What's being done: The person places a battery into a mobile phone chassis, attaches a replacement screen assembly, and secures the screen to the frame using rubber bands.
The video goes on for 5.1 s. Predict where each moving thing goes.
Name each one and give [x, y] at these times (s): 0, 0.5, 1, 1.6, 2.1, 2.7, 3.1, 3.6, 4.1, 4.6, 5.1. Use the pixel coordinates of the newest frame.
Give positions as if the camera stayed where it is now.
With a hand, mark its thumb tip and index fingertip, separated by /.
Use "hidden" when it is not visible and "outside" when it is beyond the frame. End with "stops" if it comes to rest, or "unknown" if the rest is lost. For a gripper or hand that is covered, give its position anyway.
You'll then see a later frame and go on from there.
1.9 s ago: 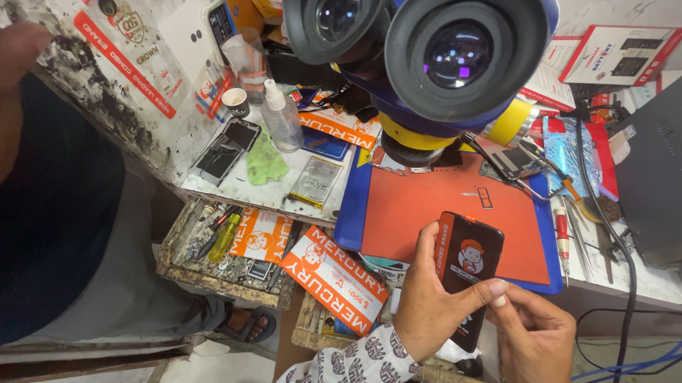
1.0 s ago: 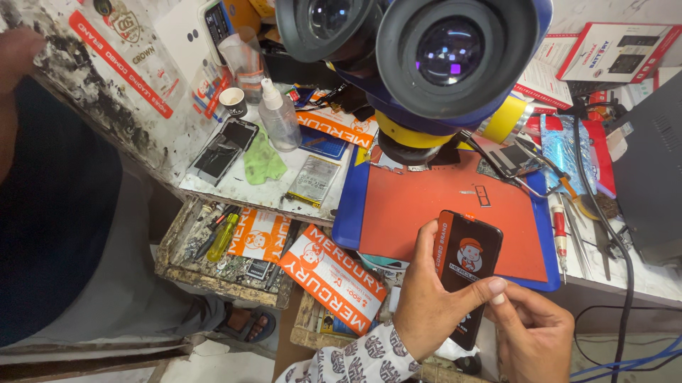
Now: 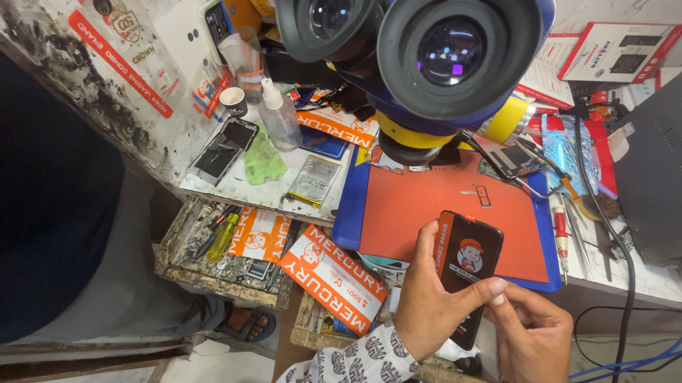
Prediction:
black and orange Mercury HD+ replacement screen: [465, 278] [464, 279] [480, 281] [473, 264] [462, 263] [443, 250] [438, 247] [447, 243] [462, 238] stops
blue phone wrapped in rubber bands: hidden hidden outside outside outside outside outside outside outside [419, 211] [537, 308]
left hand: [502, 281]/[460, 224] [501, 285]/[458, 225] [513, 287]/[467, 232] [444, 290]/[441, 250] [434, 296]/[440, 277] [421, 279]/[424, 262] [414, 278]/[422, 269] unknown
right hand: [497, 296]/[493, 286] [496, 296]/[490, 287] [496, 293]/[497, 273] [492, 289]/[498, 262] [481, 281]/[480, 256] [456, 303]/[470, 253] [456, 306]/[469, 262] unknown

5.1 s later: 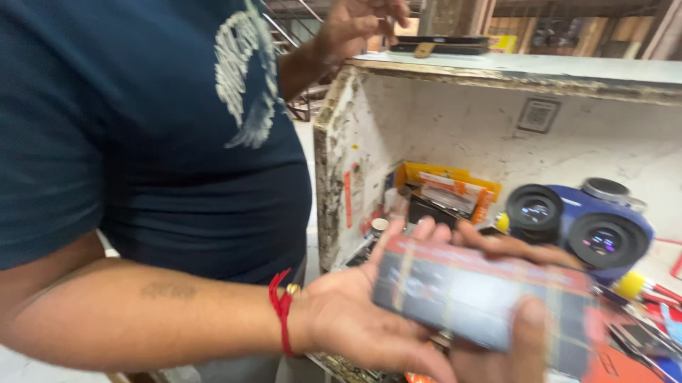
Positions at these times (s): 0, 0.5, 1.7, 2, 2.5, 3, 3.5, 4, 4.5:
blue phone wrapped in rubber bands: [485, 303] [443, 365] [447, 349] [458, 346] [465, 350] [458, 356] [453, 370] [455, 376] [458, 374]
left hand: [401, 267]/[446, 251] [275, 339]/[315, 343] [398, 362]/[401, 341] [405, 341]/[421, 325] [415, 346]/[441, 334] [408, 347]/[419, 330] [400, 360]/[414, 342] [402, 362]/[436, 355] [406, 362]/[439, 355]
right hand: [527, 291]/[517, 244] [459, 344]/[404, 307] [493, 344]/[460, 317] [512, 352]/[476, 335] [519, 351]/[482, 337] [514, 352]/[480, 343] [508, 368]/[470, 347] [510, 378]/[467, 347] [512, 370]/[468, 354]

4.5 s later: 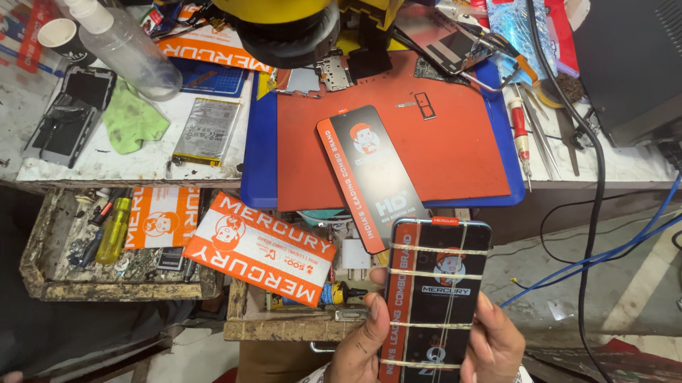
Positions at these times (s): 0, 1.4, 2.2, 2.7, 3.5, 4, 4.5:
blue phone wrapped in rubber bands: [433, 304] [436, 298] [437, 298] [426, 292] [428, 295] [423, 300] [421, 293]
left hand: [375, 302]/[412, 292] [379, 294]/[426, 285] [378, 295]/[424, 281] [366, 292]/[423, 280] [369, 293]/[431, 289] [363, 290]/[450, 299] [346, 288]/[423, 292]
right hand: [489, 299]/[443, 286] [490, 297]/[453, 304] [490, 296]/[454, 302] [474, 306]/[427, 268] [431, 293]/[426, 274] [461, 283]/[428, 283] [448, 311]/[422, 265]

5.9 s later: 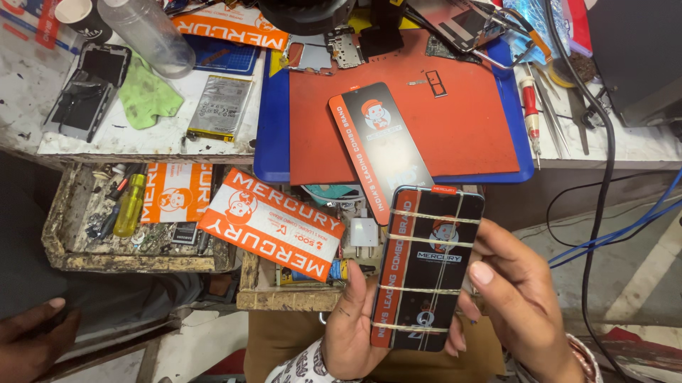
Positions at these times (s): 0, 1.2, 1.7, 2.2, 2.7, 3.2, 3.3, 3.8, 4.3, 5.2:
left hand: [343, 263]/[451, 273] [339, 263]/[437, 257] [356, 269]/[420, 255] [351, 266]/[415, 256] [349, 264]/[417, 259] [349, 264]/[420, 259] [350, 265]/[419, 260] [356, 271]/[428, 270] [341, 264]/[426, 267] [357, 263]/[416, 258]
right hand: [476, 270]/[442, 221] [417, 311]/[457, 208] [420, 274]/[437, 214] [421, 274]/[436, 210] [435, 275]/[445, 205] [426, 278]/[438, 210] [427, 272]/[439, 213] [430, 253]/[441, 227] [424, 275]/[435, 227] [468, 256]/[428, 223]

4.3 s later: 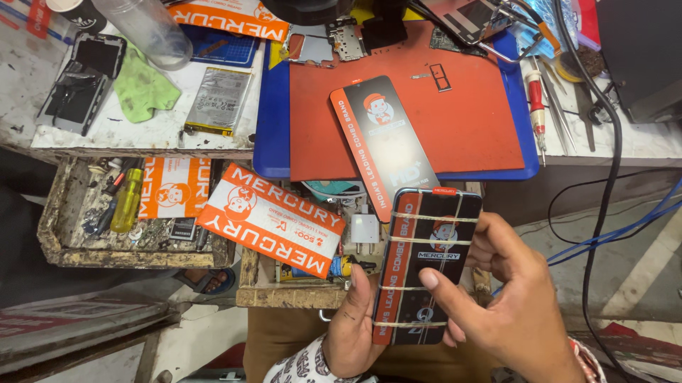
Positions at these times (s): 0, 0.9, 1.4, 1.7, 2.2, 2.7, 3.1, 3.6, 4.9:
blue phone wrapped in rubber bands: [426, 267] [420, 263] [421, 263] [426, 259] [423, 248] [421, 253] stops
left hand: [342, 261]/[428, 264] [358, 260]/[418, 256] [364, 263]/[423, 263] [367, 257]/[423, 252] [365, 245]/[430, 254] [364, 249]/[417, 248] stops
right hand: [428, 274]/[440, 225] [472, 254]/[430, 220] [471, 252]/[431, 232] [479, 248]/[434, 244] [474, 241]/[430, 219] [470, 247]/[426, 228] [470, 248]/[427, 233] stops

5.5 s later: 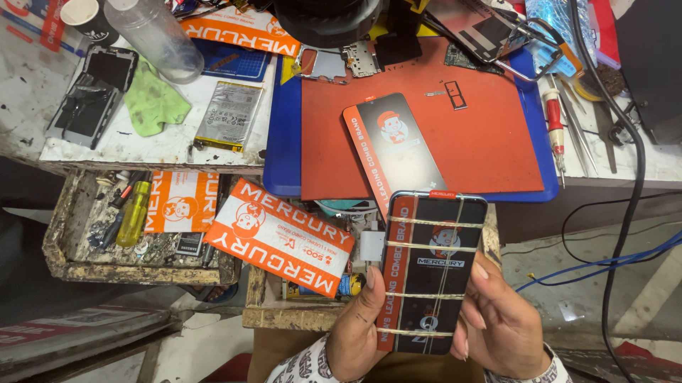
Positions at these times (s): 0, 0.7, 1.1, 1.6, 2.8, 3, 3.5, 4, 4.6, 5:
left hand: [370, 270]/[428, 268] [370, 271]/[429, 269] [371, 270]/[428, 269] [369, 267]/[427, 267] [360, 266]/[462, 272] [357, 264]/[458, 274] [360, 266]/[427, 263] [348, 257]/[453, 254] [353, 261]/[446, 260] [357, 261]/[440, 263]
right hand: [483, 269]/[440, 249] [485, 271]/[443, 251] [485, 271]/[443, 248] [485, 265]/[439, 242] [468, 254]/[457, 240] [470, 263]/[457, 227] [451, 294]/[456, 217] [425, 322]/[477, 213] [428, 308]/[465, 213] [432, 297]/[463, 218]

